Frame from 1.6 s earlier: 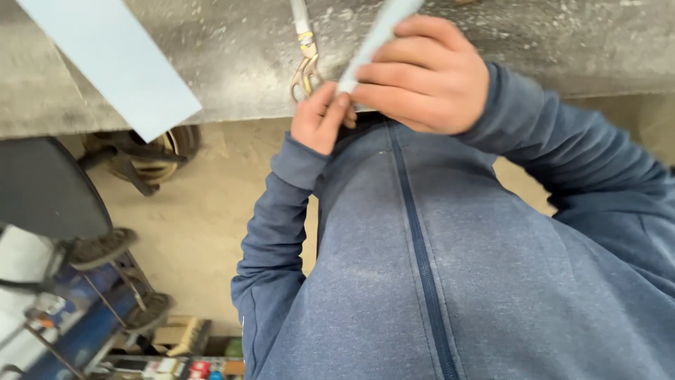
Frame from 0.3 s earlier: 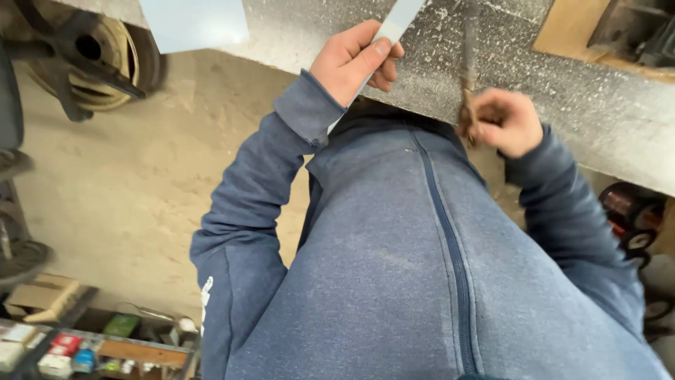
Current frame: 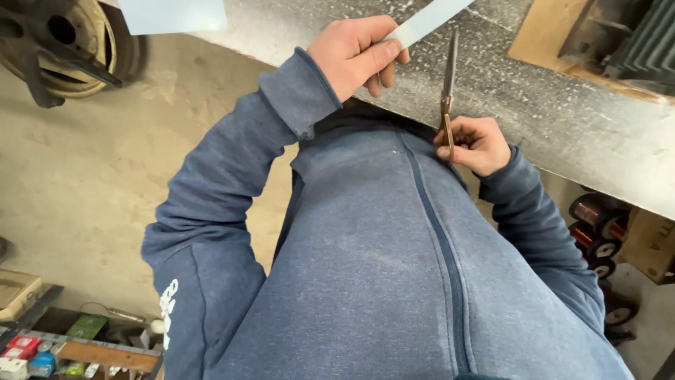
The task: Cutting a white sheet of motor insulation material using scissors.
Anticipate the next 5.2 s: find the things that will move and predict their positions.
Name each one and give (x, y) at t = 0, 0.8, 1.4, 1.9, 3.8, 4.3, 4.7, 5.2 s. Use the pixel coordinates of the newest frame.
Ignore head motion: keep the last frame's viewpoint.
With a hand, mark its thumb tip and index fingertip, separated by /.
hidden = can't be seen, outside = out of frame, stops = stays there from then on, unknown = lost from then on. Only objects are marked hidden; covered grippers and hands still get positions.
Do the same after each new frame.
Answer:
brass-handled scissors: (447, 102) (438, 98) (434, 102) (430, 104) (362, 53) (362, 53) (362, 53) hidden
white insulation strip: (406, 32) (421, 67) (419, 71) (417, 73) hidden (284, 48) (424, 234) (470, 342)
white insulation strip: hidden hidden hidden hidden (410, 40) (452, 91) (444, 274) (473, 356)
left hand: (394, 44)/(399, 60) (415, 71)/(410, 84) (413, 75)/(420, 80) (410, 77)/(416, 84) unknown
right hand: (442, 154)/(439, 142) (440, 154)/(436, 130) (437, 157)/(434, 133) (429, 159)/(431, 138) (395, 107)/(419, 71) (415, 136)/(444, 105) (448, 282)/(454, 279) (455, 363)/(460, 361)

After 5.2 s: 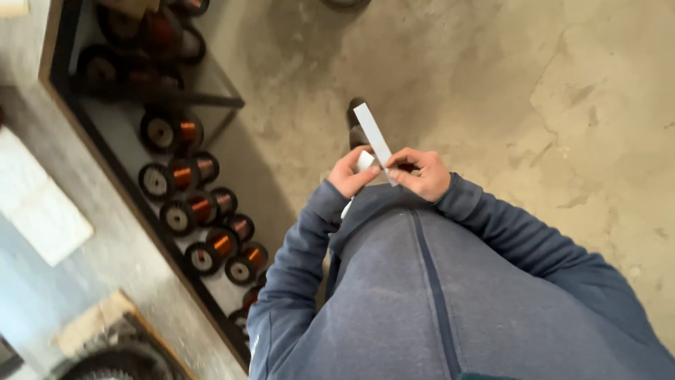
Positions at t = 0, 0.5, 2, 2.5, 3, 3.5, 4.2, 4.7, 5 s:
white insulation strip: (361, 169) hidden hidden outside outside (110, 8) (75, 2) hidden hidden
white insulation strip: (374, 139) outside hidden outside outside (106, 7) outside hidden hidden
left hand: (375, 166)/(374, 150) outside outside outside outside (37, 18)/(32, 9) (133, 65)/(147, 61) (352, 143)/(349, 123) (384, 149)/(381, 157)
right hand: (394, 175)/(389, 165) outside outside outside outside outside (113, 4)/(123, 17) (212, 95)/(217, 103) (314, 160)/(317, 171)

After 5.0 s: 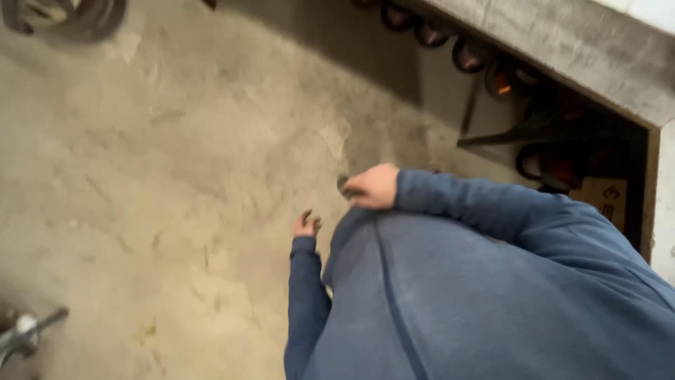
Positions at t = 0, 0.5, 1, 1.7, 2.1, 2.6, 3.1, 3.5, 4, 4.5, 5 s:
left hand: (314, 215)/(312, 205) (249, 231)/(266, 232) (167, 98)/(164, 90) outside outside outside outside outside outside outside outside
right hand: (355, 204)/(347, 191) (253, 136)/(257, 134) outside outside outside outside outside outside outside outside outside

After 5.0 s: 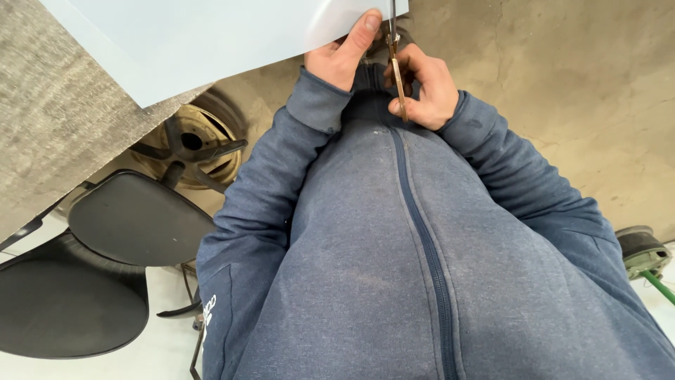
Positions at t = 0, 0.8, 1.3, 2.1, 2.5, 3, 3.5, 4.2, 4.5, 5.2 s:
brass-handled scissors: (392, 44) (390, 45) (400, 24) outside outside outside outside (409, 39) (410, 14) outside
large white insulation sheet: (221, 32) (230, 3) outside (285, 90) outside (188, 12) (225, 27) outside outside outside
left hand: (371, 22)/(378, 23) (364, 19)/(365, 7) (321, 17)/(329, 20) (371, 63)/(350, 15) (364, 48)/(353, 12) (317, 37)/outside (301, 47)/(292, 15) outside outside outside
right hand: (389, 106)/(393, 71) (384, 105)/(390, 70) (384, 83)/(391, 62) (423, 19)/(433, 1) outside outside (370, 15)/outside (370, 105)/(380, 73) (370, 92)/(381, 57) (380, 84)/(394, 37)

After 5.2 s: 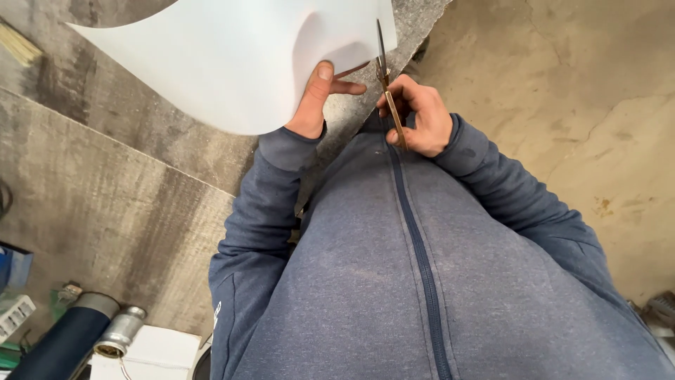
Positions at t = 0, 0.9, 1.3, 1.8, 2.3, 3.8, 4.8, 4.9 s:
left hand: (325, 65)/(318, 20) (330, 68)/(324, 28) (328, 68)/(322, 27) (331, 68)/(325, 28) (331, 66)/(325, 25) (329, 66)/(328, 30) (325, 66)/(327, 34) (325, 66)/(328, 35)

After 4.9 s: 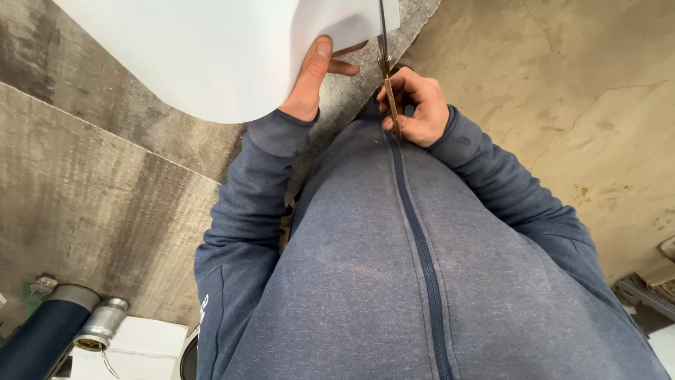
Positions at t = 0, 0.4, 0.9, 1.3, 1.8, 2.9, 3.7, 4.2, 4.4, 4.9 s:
brass-handled scissors: (386, 65) (386, 66) (387, 64) (386, 61) (394, 60) (401, 72) (406, 75) (394, 65) (388, 61) (363, 58)
large white insulation sheet: (221, 47) (220, 55) (223, 57) (221, 55) (236, 57) (265, 62) (272, 66) (264, 73) (256, 75) (186, 61)
short white insulation strip: hidden hidden hidden hidden (403, 20) (405, 26) (412, 22) (393, 3) outside (366, 16)
left hand: (323, 45)/(328, 10) (325, 46)/(333, 16) (326, 48)/(333, 15) (327, 48)/(333, 16) (342, 59)/(338, 20) (350, 78)/(343, 36) (355, 89)/(365, 64) (345, 91)/(341, 56) (337, 89)/(331, 53) (276, 53)/(282, 15)
right hand: (381, 124)/(385, 96) (381, 123)/(385, 99) (379, 118)/(385, 98) (381, 113)/(387, 99) (384, 111)/(390, 96) (386, 106)/(395, 96) (391, 109)/(391, 85) (384, 99)/(384, 84) (377, 95)/(380, 83) (369, 114)/(370, 93)

